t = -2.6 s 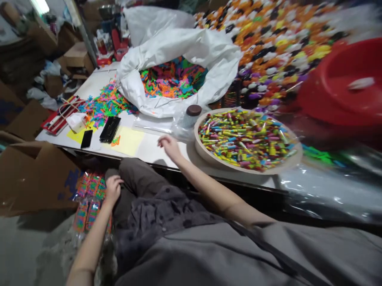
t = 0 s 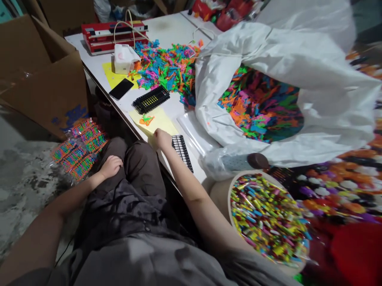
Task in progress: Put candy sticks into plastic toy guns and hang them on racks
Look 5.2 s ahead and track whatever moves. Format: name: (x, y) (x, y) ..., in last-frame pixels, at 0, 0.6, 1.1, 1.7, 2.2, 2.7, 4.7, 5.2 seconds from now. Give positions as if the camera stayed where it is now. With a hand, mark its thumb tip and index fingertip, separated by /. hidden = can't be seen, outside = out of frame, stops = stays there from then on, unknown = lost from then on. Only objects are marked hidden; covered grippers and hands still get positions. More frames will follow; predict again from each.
pale yellow backing sheet: (155, 125) (175, 94) (167, 85) (167, 98) stops
yellow label sheet: (116, 77) (116, 77) (116, 77) (116, 77) (116, 77) (119, 67) hidden (114, 42)
left hand: (118, 166)/(121, 168) (118, 166)/(121, 168) (119, 167)/(123, 170) (106, 93)/(109, 94) (119, 78)/(108, 77) (120, 81)/(113, 70) unknown
right hand: (155, 134)/(154, 136) (218, 81)/(213, 83) (177, 86)/(176, 86) (135, 92)/(132, 93) (116, 126)/(117, 127) (115, 126)/(117, 126) stops

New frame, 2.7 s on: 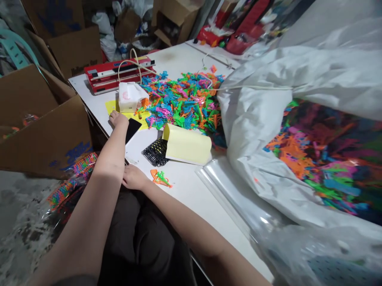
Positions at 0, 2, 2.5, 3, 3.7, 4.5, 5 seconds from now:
yellow label sheet: (124, 114) hidden (116, 93) (87, 8) (73, 199) (86, 219) hidden
smartphone with white case: (132, 130) (132, 130) (132, 130) (132, 130) (132, 130) (126, 121) (132, 73)
right hand: (120, 179)/(122, 178) (120, 178)/(122, 177) (120, 176)/(121, 175) (119, 172)/(115, 164) (108, 204)/(100, 200) (93, 224)/(95, 220) (88, 231)/(90, 231)

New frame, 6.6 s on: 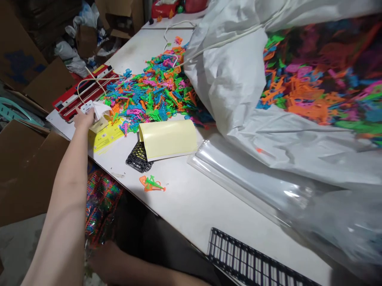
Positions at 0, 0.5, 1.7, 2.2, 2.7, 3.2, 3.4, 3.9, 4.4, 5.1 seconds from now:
yellow label sheet: hidden hidden (152, 268) outside outside outside outside outside outside outside
smartphone with white case: (88, 109) (89, 120) stops
left hand: (92, 109)/(76, 109) outside outside outside outside outside outside outside outside outside

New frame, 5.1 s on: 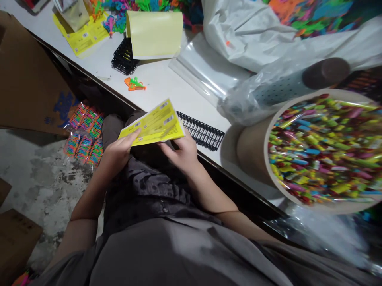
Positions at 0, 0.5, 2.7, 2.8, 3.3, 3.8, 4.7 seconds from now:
yellow label sheet: (152, 126) (127, 116) (187, 46) (191, 60) (197, 55) stops
yellow label sticker: hidden hidden (261, 100) (252, 100) (180, 118) (182, 106) (195, 107)
left hand: (127, 148)/(139, 131) (113, 143)/(124, 127) (162, 65)/(150, 53) (174, 71)/(169, 64) (172, 112)/(177, 97) (171, 101)/(171, 87) (179, 100)/(182, 86)
right hand: (158, 143)/(157, 141) (159, 142)/(156, 140) (236, 133)/(259, 110) (235, 133)/(237, 117) (182, 125)/(177, 119) (190, 127)/(183, 123) (211, 109)/(210, 116)

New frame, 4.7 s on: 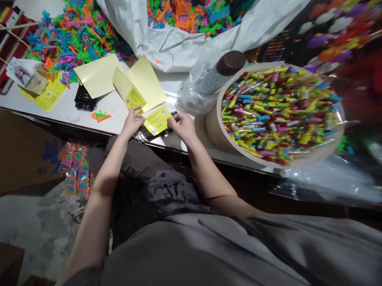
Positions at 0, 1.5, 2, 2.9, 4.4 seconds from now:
yellow label sticker: (158, 121) (155, 129) (155, 128) (155, 128) (152, 136)
left hand: (143, 120)/(141, 108) (142, 122)/(142, 108) (142, 123)/(141, 108) (151, 137)/(154, 124) (151, 140)/(150, 127)
right hand: (169, 119)/(172, 124) (164, 129)/(168, 134) (164, 129)/(168, 133) (161, 129)/(163, 132) (155, 128)/(159, 118)

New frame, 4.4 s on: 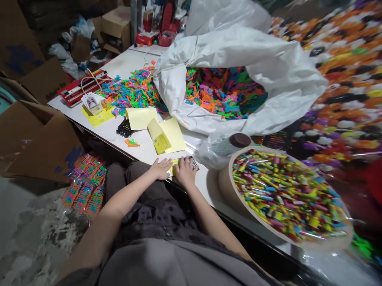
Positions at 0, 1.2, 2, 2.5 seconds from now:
black plastic rack: (180, 165) (180, 165) (188, 177) (178, 107)
black plastic rack: (125, 128) (125, 128) (125, 128) (126, 117)
yellow label sticker: (173, 166) (173, 166) (180, 178) hidden
left hand: (170, 173)/(172, 162) (164, 187)/(179, 186) (123, 129)/(119, 129) (120, 117)/(119, 118)
right hand: (175, 165)/(181, 158) (187, 168)/(192, 161) (179, 196)/(182, 182) (181, 126)/(174, 120)

